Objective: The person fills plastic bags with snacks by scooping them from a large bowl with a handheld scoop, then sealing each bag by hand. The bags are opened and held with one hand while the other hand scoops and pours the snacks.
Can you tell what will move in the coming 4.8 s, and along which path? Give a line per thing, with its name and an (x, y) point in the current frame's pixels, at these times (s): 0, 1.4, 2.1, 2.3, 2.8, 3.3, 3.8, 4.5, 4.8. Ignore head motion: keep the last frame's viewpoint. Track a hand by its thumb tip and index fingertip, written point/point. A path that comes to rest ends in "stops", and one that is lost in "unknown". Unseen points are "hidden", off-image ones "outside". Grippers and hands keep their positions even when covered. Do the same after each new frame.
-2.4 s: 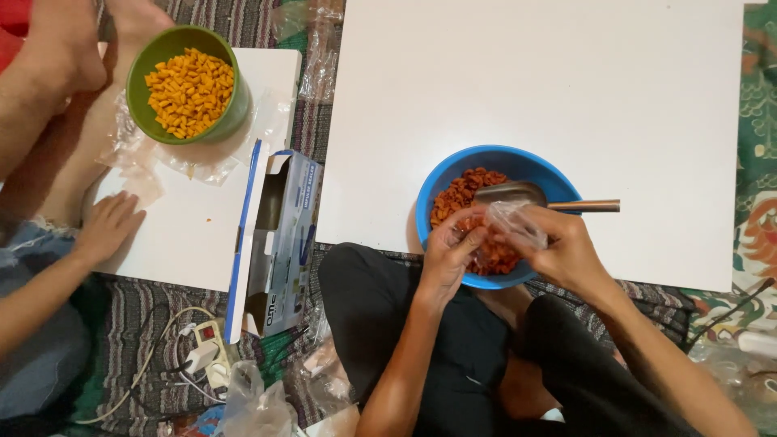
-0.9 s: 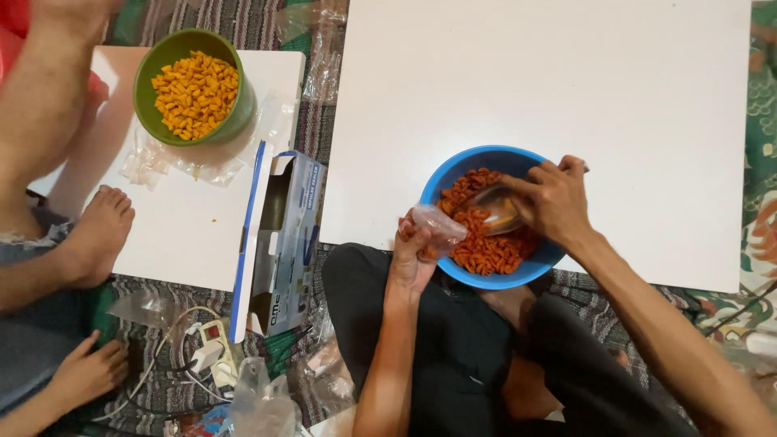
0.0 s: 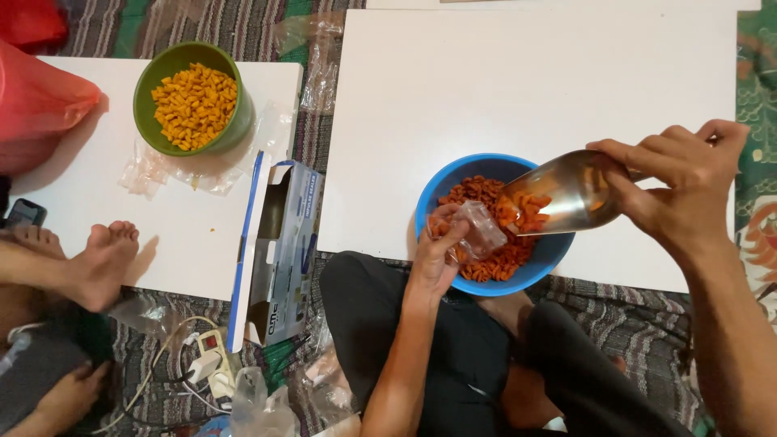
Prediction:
metal scoop: (568, 193) (574, 200) (577, 203) (584, 190) (494, 207) stops
small clear plastic snack bag: (476, 231) (496, 240) (493, 238) (481, 240) (490, 242) (493, 239) (501, 238) (508, 229) (502, 213)
left hand: (464, 227)/(456, 207) (480, 231)/(485, 210) (477, 236)/(481, 212) (466, 239)/(471, 211) (471, 234)/(476, 212) (467, 229)/(483, 206) (480, 226)/(483, 229) (472, 201)/(494, 202) (470, 203)/(481, 206)
right hand: (601, 157)/(596, 152) (611, 158)/(603, 149) (604, 172)/(598, 163) (623, 162)/(626, 149) (522, 220)/(508, 211) (513, 225)/(505, 219) (494, 245)/(487, 232) (491, 226)/(484, 181) (499, 237)/(499, 166)

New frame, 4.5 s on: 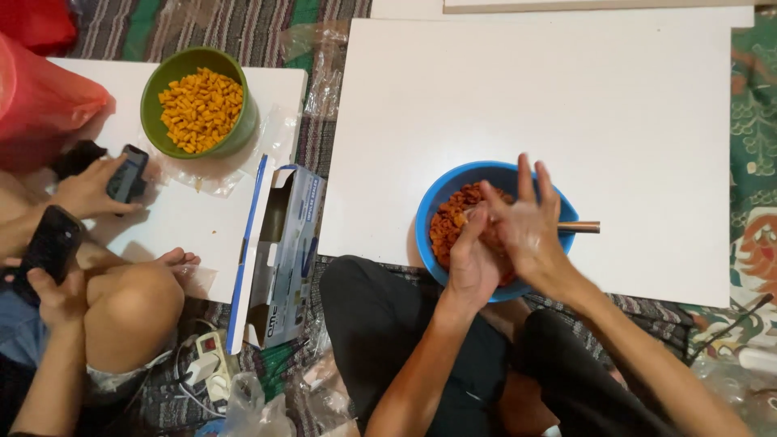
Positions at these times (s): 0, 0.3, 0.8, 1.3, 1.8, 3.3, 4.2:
small clear plastic snack bag: (510, 231) (505, 214) (506, 219) (510, 224) (504, 231) (502, 238) (491, 246)
left hand: (475, 203)/(497, 204) (473, 204)/(484, 208) (481, 220)/(482, 218) (509, 229)/(506, 209) (501, 241)/(496, 217) (493, 239)/(497, 228) (454, 225)/(476, 216)
right hand: (494, 227)/(487, 182) (502, 238)/(503, 168) (517, 225)/(519, 217) (515, 235)/(514, 222) (535, 229)/(536, 221) (505, 239)/(511, 215) (515, 227)/(510, 221)

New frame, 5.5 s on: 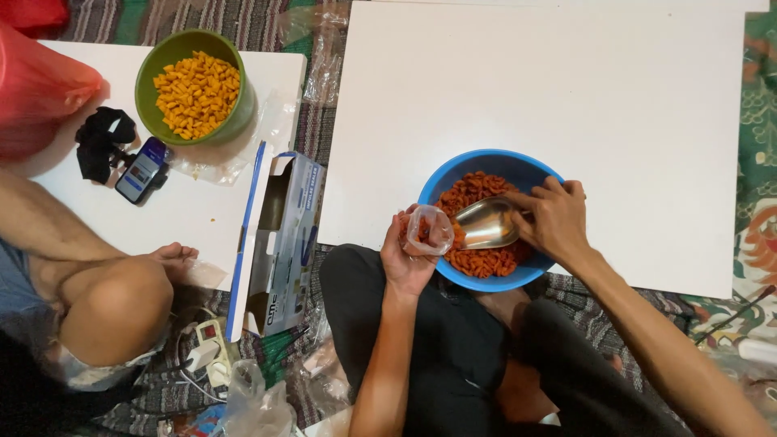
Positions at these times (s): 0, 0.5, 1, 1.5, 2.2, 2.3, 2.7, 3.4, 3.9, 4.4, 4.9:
metal scoop: (490, 223) (544, 206) (561, 214) (566, 207) (511, 223) (520, 207) stops
small clear plastic snack bag: (426, 232) (440, 228) (474, 231) (477, 231) (479, 218) (502, 214) (515, 237) (535, 233) (541, 229) (523, 232) (516, 241)
left hand: (391, 212)/(411, 205) (408, 220)/(425, 206) (442, 219)/(467, 208) (446, 217)/(479, 208) (449, 204)/(453, 205) (470, 196)/(474, 198) (474, 208)/(503, 189) (506, 236)/(520, 213) (513, 226)/(521, 207) (507, 224)/(498, 206) (492, 227)/(485, 217)
right hand: (513, 212)/(509, 201) (576, 195)/(573, 179) (636, 194)/(622, 160) (643, 191)/(635, 156) (527, 248)/(530, 199) (506, 260)/(511, 193) (508, 242)/(492, 191) (538, 222)/(515, 171) (563, 228)/(534, 170) (540, 236)/(545, 230) (534, 241)/(526, 241)

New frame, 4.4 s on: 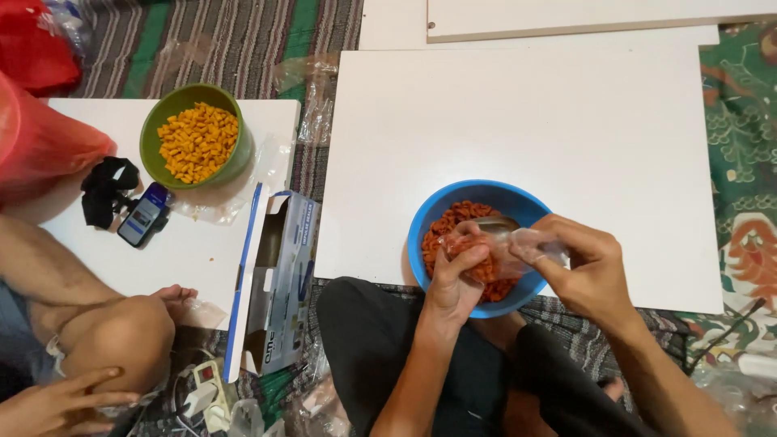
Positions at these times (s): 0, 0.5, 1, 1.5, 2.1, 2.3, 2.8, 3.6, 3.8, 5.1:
metal scoop: (495, 227) (495, 227) (495, 227) (495, 227) (495, 227) (495, 227) (495, 227) (495, 227) (495, 227) (483, 240)
small clear plastic snack bag: (500, 254) (494, 263) (485, 264) (496, 270) (493, 260) (480, 268) (477, 271) (475, 254) (478, 261) (405, 266)
left hand: (486, 247)/(476, 230) (472, 250)/(467, 241) (454, 234)/(494, 242) (455, 244)/(503, 237) (477, 261)/(469, 258) (495, 260)/(484, 259) (454, 256)/(467, 276) (474, 252)/(469, 255) (479, 267)/(473, 260) (379, 245)/(405, 234)
right hand: (515, 257)/(518, 251) (508, 262)/(500, 262) (480, 265)/(473, 274) (508, 271)/(490, 287) (506, 269)/(502, 250) (483, 289)/(480, 255) (493, 258)/(489, 258) (488, 254)/(485, 246) (491, 247)/(495, 252) (506, 236)/(497, 215)

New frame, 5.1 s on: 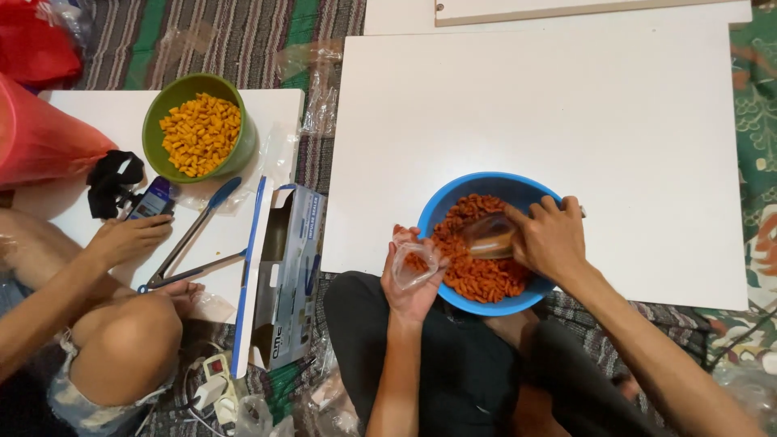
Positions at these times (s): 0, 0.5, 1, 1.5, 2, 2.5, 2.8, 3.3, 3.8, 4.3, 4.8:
metal scoop: (495, 235) (514, 216) (541, 216) (576, 226) (558, 219) (517, 237) (502, 240) stops
small clear plastic snack bag: (414, 261) (415, 260) (425, 261) (477, 254) (481, 251) (478, 242) (517, 241) (561, 230) (547, 232) (498, 258) (501, 246)
left hand: (388, 240)/(414, 229) (388, 241)/(413, 229) (401, 245)/(406, 225) (445, 247)/(468, 234) (451, 250)/(482, 242) (449, 249)/(473, 230) (459, 246)/(466, 219) (414, 225)/(413, 225) (332, 404)/(329, 407) (499, 293)/(494, 244) (499, 269)/(492, 230)
right hand: (519, 232)/(510, 210) (543, 210)/(539, 194) (578, 211)/(573, 196) (636, 205)/(634, 177) (639, 209)/(620, 173) (526, 268)/(535, 209) (526, 244)/(510, 228) (557, 230)/(536, 211) (554, 217)/(530, 200) (501, 254)/(474, 213) (515, 255)/(493, 226)

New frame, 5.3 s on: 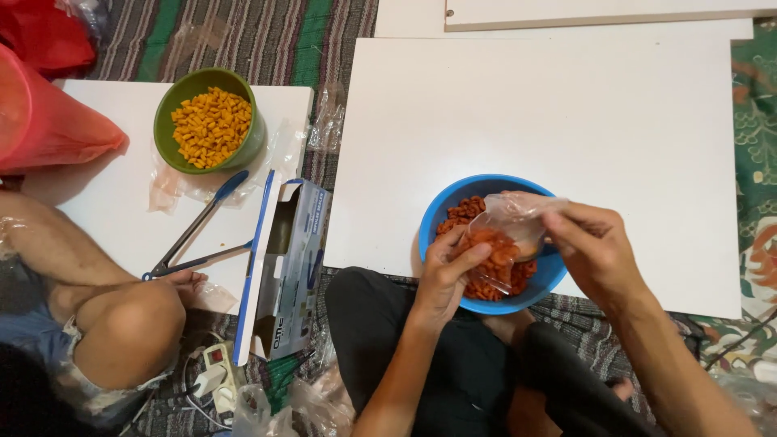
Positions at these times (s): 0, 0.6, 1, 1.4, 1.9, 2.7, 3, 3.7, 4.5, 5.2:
metal scoop: (529, 243) (529, 243) (529, 243) (529, 243) (529, 243) (529, 243) (529, 243) (522, 220) (521, 219) (574, 201)
small clear plastic snack bag: (505, 235) (503, 234) (510, 242) (499, 242) (498, 241) (498, 240) (493, 255) (430, 250) (435, 249) (470, 237)
left hand: (487, 248)/(485, 227) (479, 237)/(485, 225) (487, 253)/(488, 223) (488, 250)/(459, 212) (496, 246)/(493, 234) (468, 246)/(463, 229) (465, 235)/(492, 227) (403, 233)/(420, 222) (409, 237)/(421, 223) (441, 230)/(460, 215)
right hand: (548, 217)/(532, 209) (527, 238)/(530, 213) (532, 228)/(559, 162) (522, 253)/(517, 239) (516, 245)/(512, 234) (539, 251)/(507, 236) (526, 270)/(500, 238) (551, 210)/(552, 195) (552, 210)/(549, 196) (637, 181)/(627, 161)

